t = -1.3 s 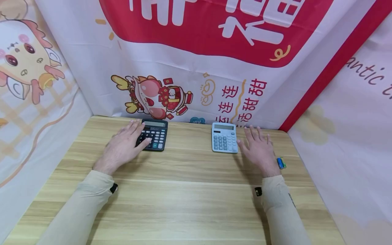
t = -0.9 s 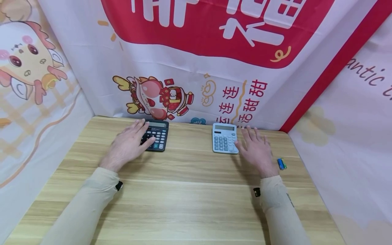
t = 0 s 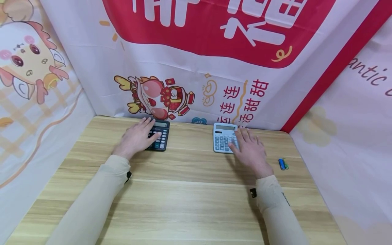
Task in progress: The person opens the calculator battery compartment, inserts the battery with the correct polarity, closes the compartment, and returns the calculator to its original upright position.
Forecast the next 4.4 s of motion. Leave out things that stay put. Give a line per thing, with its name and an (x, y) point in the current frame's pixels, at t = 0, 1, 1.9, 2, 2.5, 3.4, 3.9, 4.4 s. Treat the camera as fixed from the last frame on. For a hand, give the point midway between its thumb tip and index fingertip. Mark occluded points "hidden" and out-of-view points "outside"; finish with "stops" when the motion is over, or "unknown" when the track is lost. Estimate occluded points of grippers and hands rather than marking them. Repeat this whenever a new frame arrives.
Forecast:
black calculator: (156, 136) (155, 137) (160, 146) (160, 146) (159, 145) (165, 142) (171, 138) (179, 136)
left hand: (155, 127) (154, 125) (149, 130) (148, 131) (146, 131) (149, 128) (155, 125) (159, 127)

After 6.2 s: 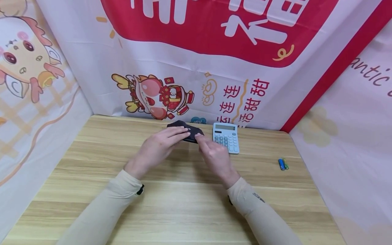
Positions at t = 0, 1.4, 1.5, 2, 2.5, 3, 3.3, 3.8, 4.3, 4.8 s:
black calculator: (186, 132) (193, 150) (193, 152) (192, 153) (189, 156) (185, 162) (185, 164) stops
left hand: (183, 138) (181, 147) (181, 148) (177, 147) (174, 146) (174, 149) (175, 150) (176, 153) stops
right hand: (195, 140) (193, 137) (192, 137) (193, 141) (194, 146) (192, 152) (192, 154) (194, 154) (195, 155) (190, 151)

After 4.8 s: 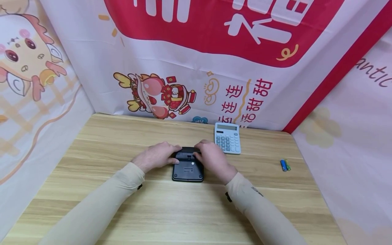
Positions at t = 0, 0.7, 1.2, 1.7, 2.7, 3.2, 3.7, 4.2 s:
black battery cover: (189, 154) (186, 154) (186, 154) (186, 155) (193, 139) stops
right hand: (191, 151) (187, 156) (187, 155) (187, 154) (194, 142) (194, 140) (192, 140) (200, 135)

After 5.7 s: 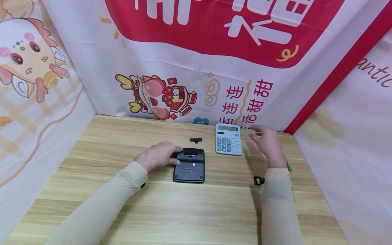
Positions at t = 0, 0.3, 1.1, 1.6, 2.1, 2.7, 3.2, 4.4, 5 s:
green and gold battery: (290, 167) (290, 167) (290, 167) (290, 167) (291, 167) (290, 165) (288, 160) (274, 148) (267, 145)
right hand: (247, 130) (260, 133) (283, 153) (285, 160) (285, 161) (284, 159) (284, 155) (270, 142) (262, 139)

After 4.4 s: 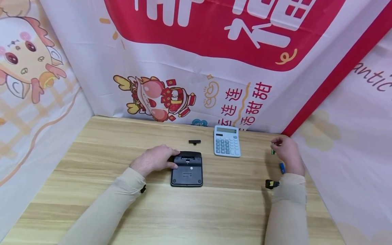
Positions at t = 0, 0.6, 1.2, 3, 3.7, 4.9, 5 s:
green and gold battery: (273, 150) (266, 147) (255, 144) (212, 146) (200, 152) (188, 155) (188, 155)
right hand: (269, 144) (261, 140) (250, 138) (207, 142) (195, 147) (184, 153) (184, 153)

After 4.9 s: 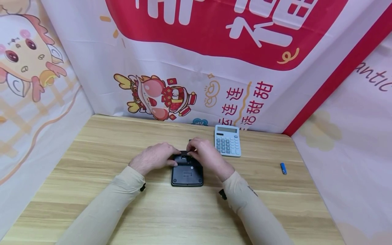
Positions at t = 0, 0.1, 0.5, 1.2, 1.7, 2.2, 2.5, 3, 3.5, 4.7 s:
right hand: (185, 152) (184, 153) (182, 153) (180, 157) (181, 158) (182, 157) (184, 157) (190, 150) (192, 144) (191, 142)

